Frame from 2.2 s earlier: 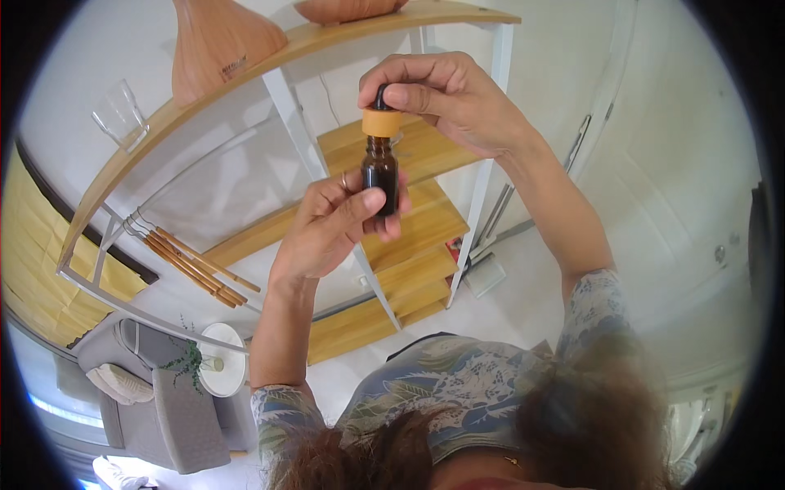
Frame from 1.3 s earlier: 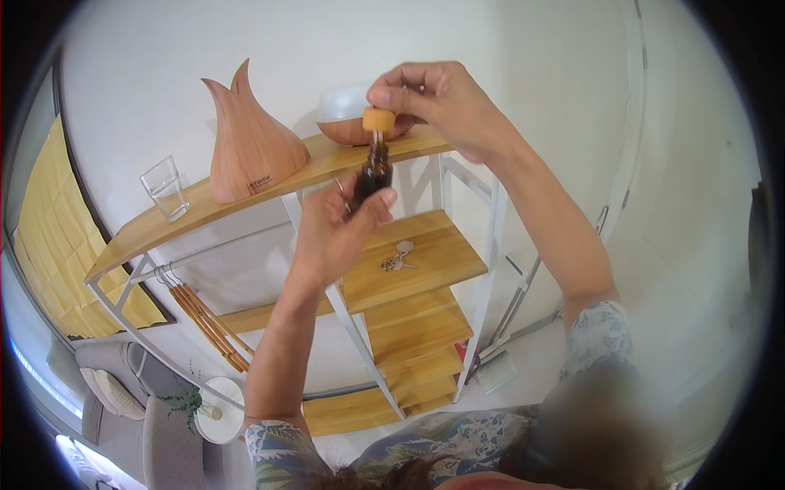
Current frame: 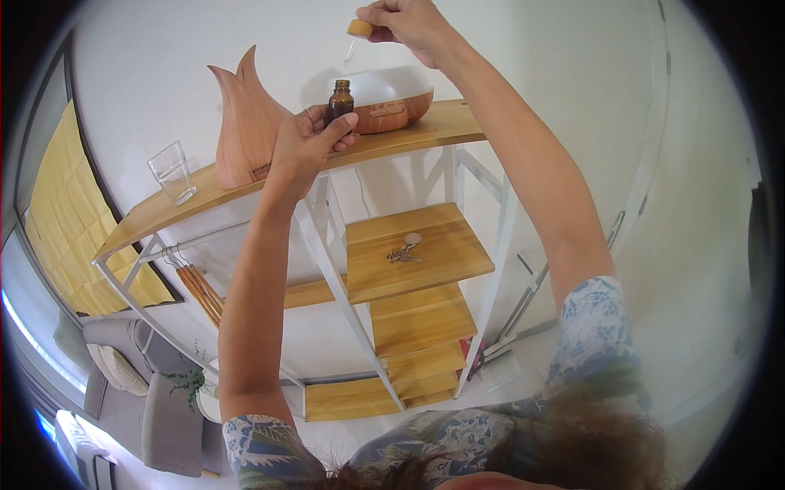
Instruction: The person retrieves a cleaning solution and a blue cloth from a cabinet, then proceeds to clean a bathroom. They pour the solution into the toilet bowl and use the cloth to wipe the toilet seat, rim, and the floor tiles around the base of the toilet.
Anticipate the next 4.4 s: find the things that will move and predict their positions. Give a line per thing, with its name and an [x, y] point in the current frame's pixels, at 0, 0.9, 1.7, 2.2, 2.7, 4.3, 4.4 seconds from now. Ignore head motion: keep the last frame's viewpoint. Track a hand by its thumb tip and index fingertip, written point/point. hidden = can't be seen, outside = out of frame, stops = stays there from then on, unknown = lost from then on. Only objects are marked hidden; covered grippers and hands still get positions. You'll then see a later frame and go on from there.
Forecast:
small amber glass bottle: [340, 104] [336, 105] [296, 121] [234, 296] [243, 342] [294, 374] [295, 376]
dropper cap with wooden collar: [361, 28] [374, 21] [294, 81] [219, 264] [229, 319] [280, 354] [280, 356]
tulip-shaped wood-grain diffuser cover: [249, 129] [249, 129] [249, 129] [262, 133] [279, 60] [376, 90] [376, 92]
left hand: [354, 115]/[350, 119] [353, 115]/[348, 118] [312, 135]/[312, 137] [246, 305]/[244, 285] [256, 352]/[252, 330] [306, 381]/[300, 362] [307, 382]/[301, 363]
right hand: [360, 10]/[359, 21] [374, 2]/[373, 12] [278, 47]/[290, 55] [227, 103]/[273, 67] outside [346, 37]/[391, 0] [355, 46]/[395, 6]

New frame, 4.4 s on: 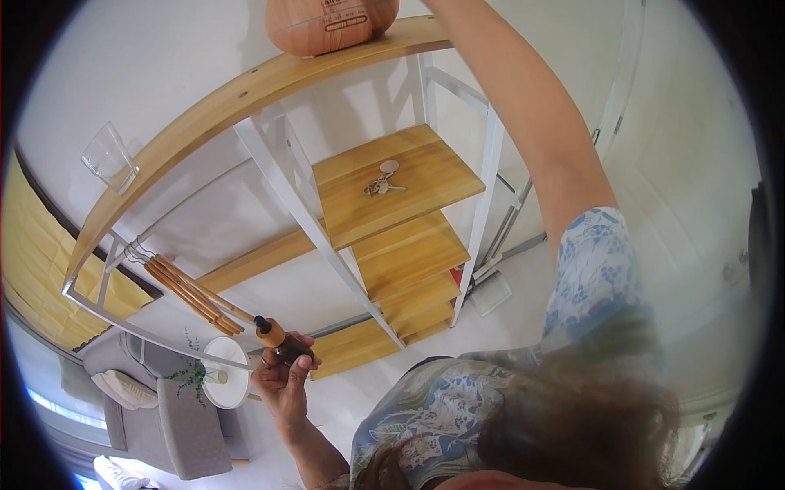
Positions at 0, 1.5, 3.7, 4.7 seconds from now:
small amber glass bottle: [292, 350] [308, 345] outside hidden
dropper cap with wooden collar: [270, 332] [284, 328] outside hidden
tulip-shaped wood-grain diffuser cover: [331, 9] [306, 20] hidden hidden
clear drinking glass: [110, 158] [110, 158] [99, 452] hidden
left hand: [307, 355]/[294, 334] [321, 351]/[307, 331] outside unknown
right hand: outside [340, 38]/outside [87, 431]/[85, 431] unknown

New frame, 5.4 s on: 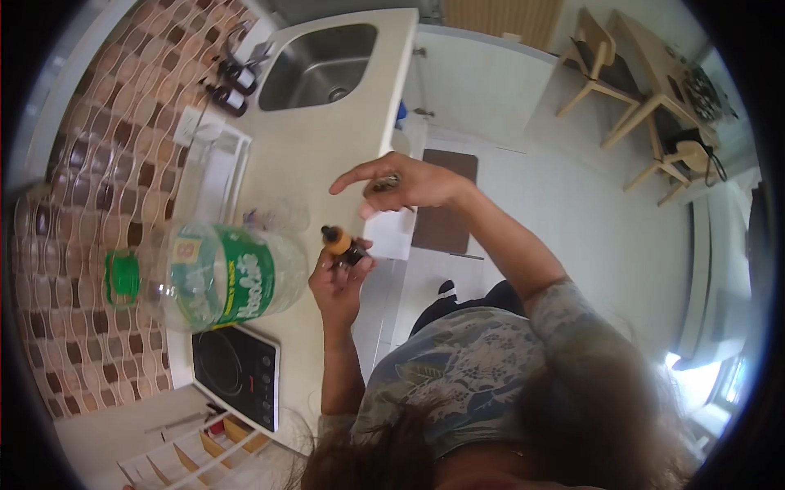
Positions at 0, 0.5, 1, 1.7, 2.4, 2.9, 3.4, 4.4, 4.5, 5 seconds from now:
small amber glass bottle: [352, 254] [654, 214] [725, 233] [741, 327] hidden hidden hidden hidden hidden hidden
dropper cap with wooden collar: [336, 239] [665, 191] [734, 233] [743, 329] hidden hidden hidden hidden hidden hidden
bunch of keys with round tag: [385, 183] [661, 199] [726, 250] [730, 348] hidden hidden hidden hidden hidden hidden
left hand: [365, 259]/[351, 237] [656, 226]/[658, 218] [726, 246]/[727, 232] [740, 333]/[742, 329] unknown
right hand: [361, 218]/[340, 194] [672, 204]/[662, 180] [735, 239]/[739, 237] unknown

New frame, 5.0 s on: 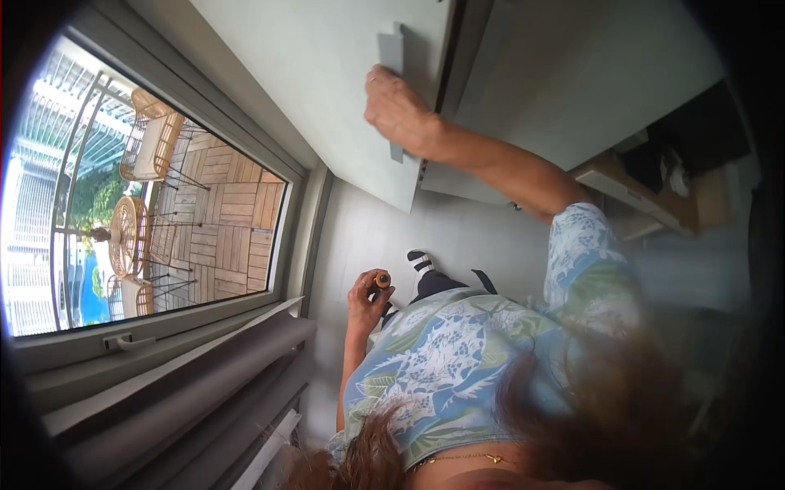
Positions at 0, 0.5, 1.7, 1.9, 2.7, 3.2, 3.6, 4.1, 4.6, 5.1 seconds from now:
small amber glass bottle: [380, 287] hidden [361, 167] [364, 165] hidden hidden hidden hidden hidden hidden
white wardrobe door with long handle: [337, 80] [237, 167] [237, 167] [237, 167] [241, 118] [382, 171] hidden hidden hidden hidden
left hand: [391, 289]/[384, 274] [314, 283]/[300, 273] [196, 270]/[192, 283] [197, 273]/[193, 285] [308, 225]/[308, 223] [425, 132]/[418, 144] [551, 215]/[542, 216] [713, 312]/[713, 313] unknown
right hand: [391, 108]/[391, 105] [290, 301]/[293, 292] [357, 172]/[358, 168] [363, 171]/[359, 164] [500, 321]/[501, 322] [522, 347]/[520, 348] [549, 336]/[551, 332] [569, 361]/[566, 364] [655, 368]/[655, 367] [626, 374]/[623, 373]

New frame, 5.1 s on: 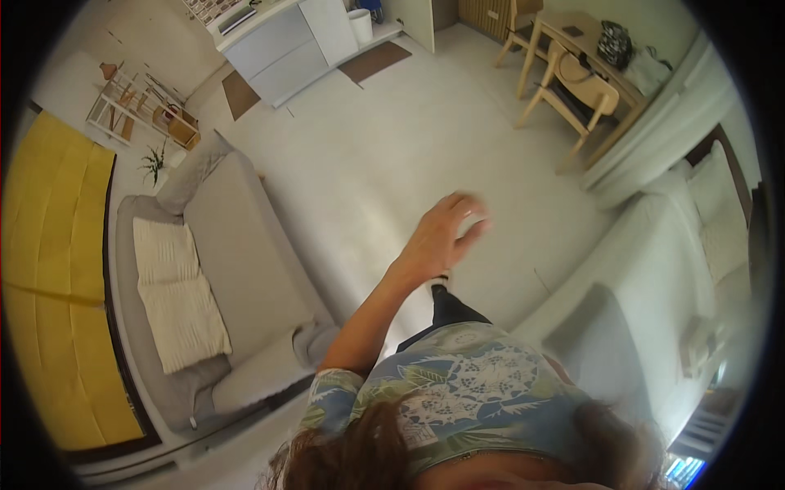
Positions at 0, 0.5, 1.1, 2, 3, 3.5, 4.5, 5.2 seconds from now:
light grey kitchen cabinet door: [329, 29] [329, 29] [329, 29] [341, 18] [331, 18] stops
blue cloth: [370, 7] [370, 7] [370, 7] [370, 7] [361, 15] [362, 21] [356, 14] [364, 11]
clear plastic bottle with yellow cap: hidden hidden hidden hidden [344, 18] [346, 27] [342, 8] [364, 17]
left hand: [481, 223]/[480, 215] [356, 282]/[353, 286] [375, 36]/[369, 31] outside [356, 16]/[345, 14] [376, 30]/[371, 33] [369, 24]/[354, 23] [382, 25]/[372, 29]
right hand: [529, 370]/[528, 371] [446, 107]/[444, 105] [480, 70]/[488, 73] [396, 5]/[401, 6] [376, 19]/[379, 21] [351, 37]/[349, 32] [361, 17]/[354, 16] [349, 41]/[347, 42]

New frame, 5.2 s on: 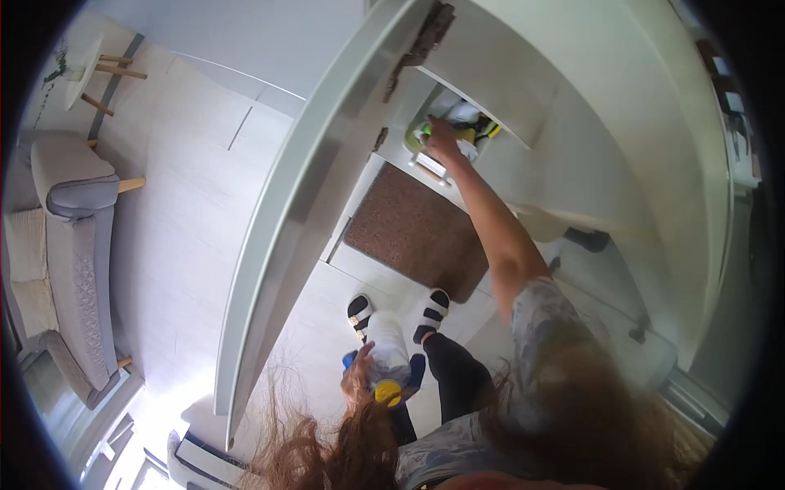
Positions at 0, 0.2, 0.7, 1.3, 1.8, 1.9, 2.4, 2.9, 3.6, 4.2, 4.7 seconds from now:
blue cloth: [411, 371] [388, 368] [392, 361] [392, 479] hidden hidden hidden hidden [18, 237] hidden hidden
clear plastic bottle with yellow cap: [388, 355] [361, 354] [365, 345] outside hidden hidden hidden hidden hidden hidden hidden
clear bottle with dark contents: [464, 152] [459, 153] [453, 154] [480, 347] hidden hidden hidden hidden hidden hidden hidden
left hand: [391, 370]/[359, 348] [377, 371]/[344, 352] [380, 371]/[350, 346] [380, 461]/[322, 445] unknown
right hand: [418, 136]/[419, 127] [417, 125]/[416, 121] [448, 142]/[450, 135] [533, 326]/[540, 310] unknown

